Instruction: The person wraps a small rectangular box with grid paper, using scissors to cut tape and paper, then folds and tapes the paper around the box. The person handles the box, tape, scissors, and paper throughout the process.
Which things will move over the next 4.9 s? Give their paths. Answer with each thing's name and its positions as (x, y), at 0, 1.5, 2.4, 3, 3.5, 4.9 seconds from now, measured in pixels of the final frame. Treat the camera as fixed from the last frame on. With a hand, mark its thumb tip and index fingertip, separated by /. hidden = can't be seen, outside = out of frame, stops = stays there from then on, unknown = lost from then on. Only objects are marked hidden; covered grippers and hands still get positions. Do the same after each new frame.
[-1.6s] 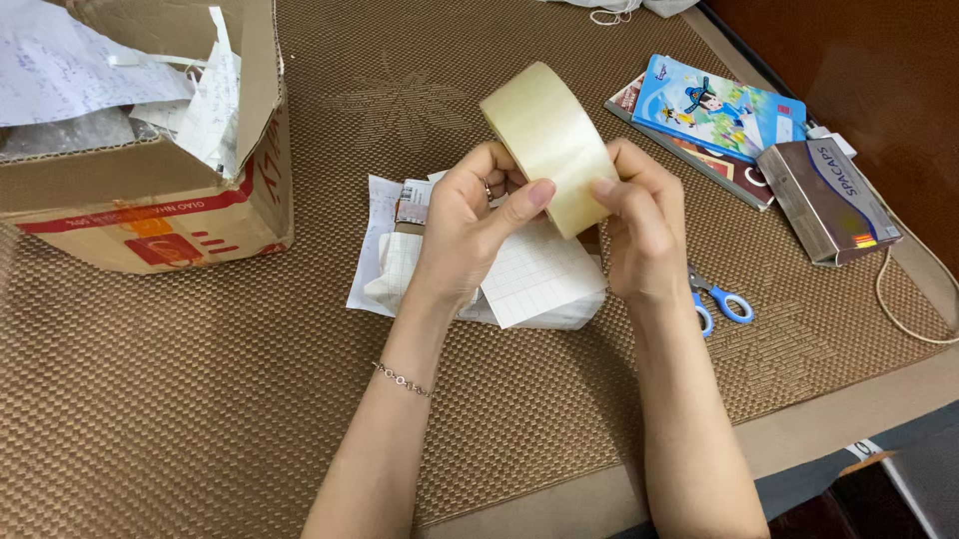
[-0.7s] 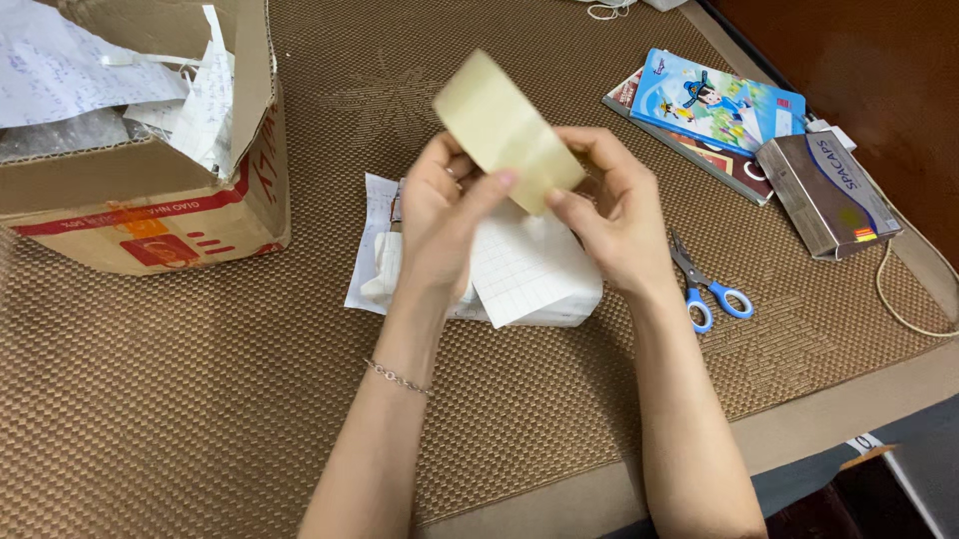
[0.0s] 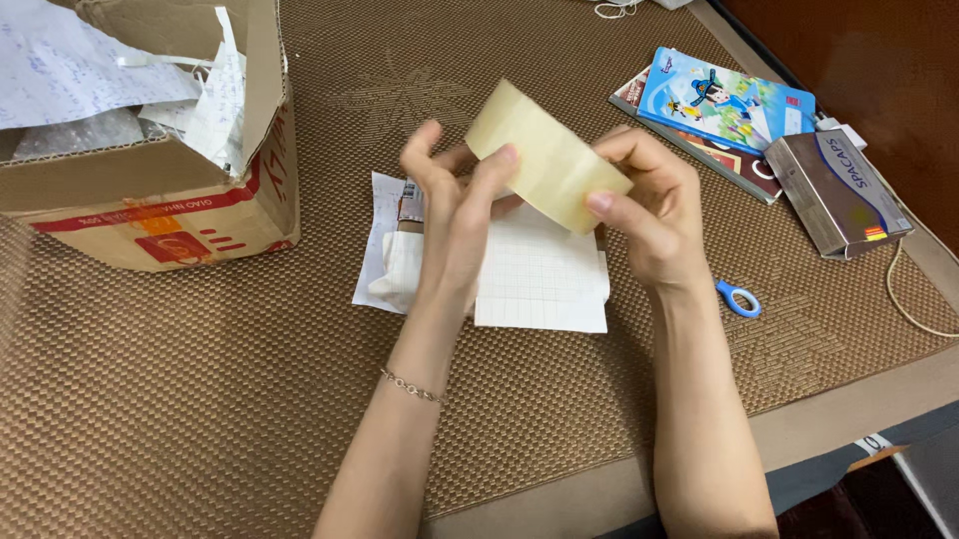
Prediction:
roll of clear packing tape: (548, 157) (510, 156) (498, 167) (473, 160) (479, 168) (493, 155)
white grid paper piece: (541, 273) (539, 302) (539, 302) (539, 302) (539, 302) (547, 297)
left hand: (508, 149)/(487, 131) (536, 225)/(423, 108) (367, 177)/(461, 137) (359, 167)/(439, 127) (347, 171)/(438, 122) (480, 209)/(407, 115)
right hand: (596, 205)/(589, 177) (566, 211)/(559, 158) (571, 235)/(551, 191) (544, 229)/(524, 175) (547, 224)/(536, 186) (580, 193)/(560, 163)

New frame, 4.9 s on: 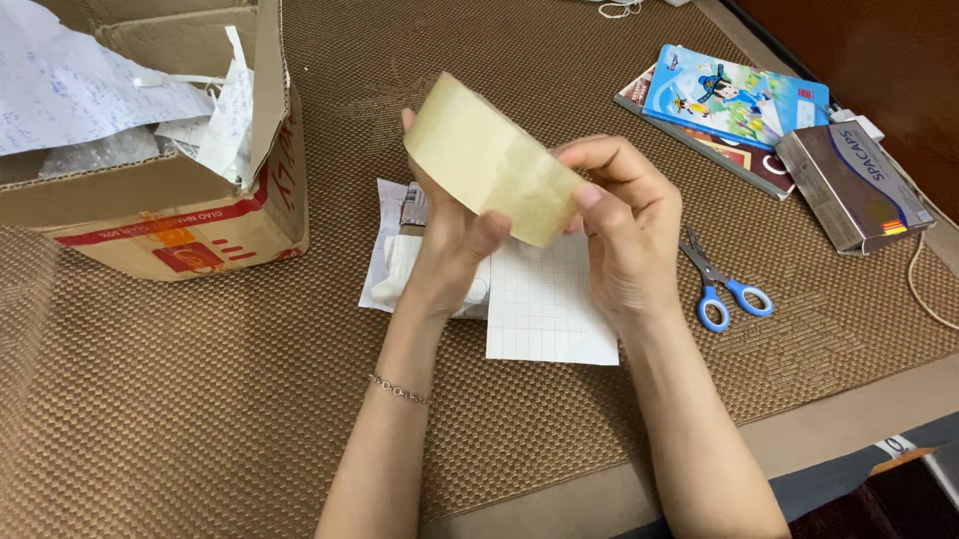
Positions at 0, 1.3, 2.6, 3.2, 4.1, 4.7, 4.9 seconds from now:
roll of clear packing tape: (494, 159) (457, 191) (476, 177) (494, 150) (497, 162) (470, 164) (455, 166)
white grid paper piece: (550, 296) (548, 308) (526, 310) (531, 302) stops
left hand: (481, 212)/(414, 123) (335, 173)/(513, 189) (354, 162)/(482, 146) (478, 178)/(427, 129) (432, 167)/(448, 122) (357, 168)/(469, 132) (334, 170)/(467, 129)
right hand: (579, 192)/(561, 164) (528, 255)/(517, 172) (532, 230)/(516, 175) (558, 201)/(547, 148) (559, 199)/(545, 173) (547, 197)/(534, 150) (539, 204)/(526, 148)

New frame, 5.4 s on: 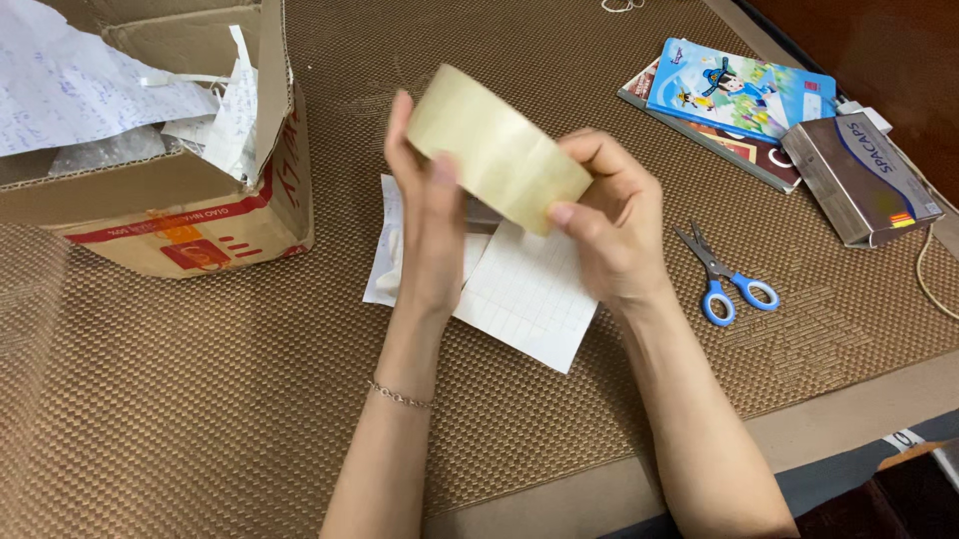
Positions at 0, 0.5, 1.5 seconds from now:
roll of clear packing tape: (498, 148) (519, 203) (513, 199)
left hand: (443, 175)/(420, 105) (506, 229)/(482, 174) (485, 243)/(499, 208)
right hand: (550, 212)/(549, 165) (554, 240)/(551, 190) (560, 228)/(538, 172)

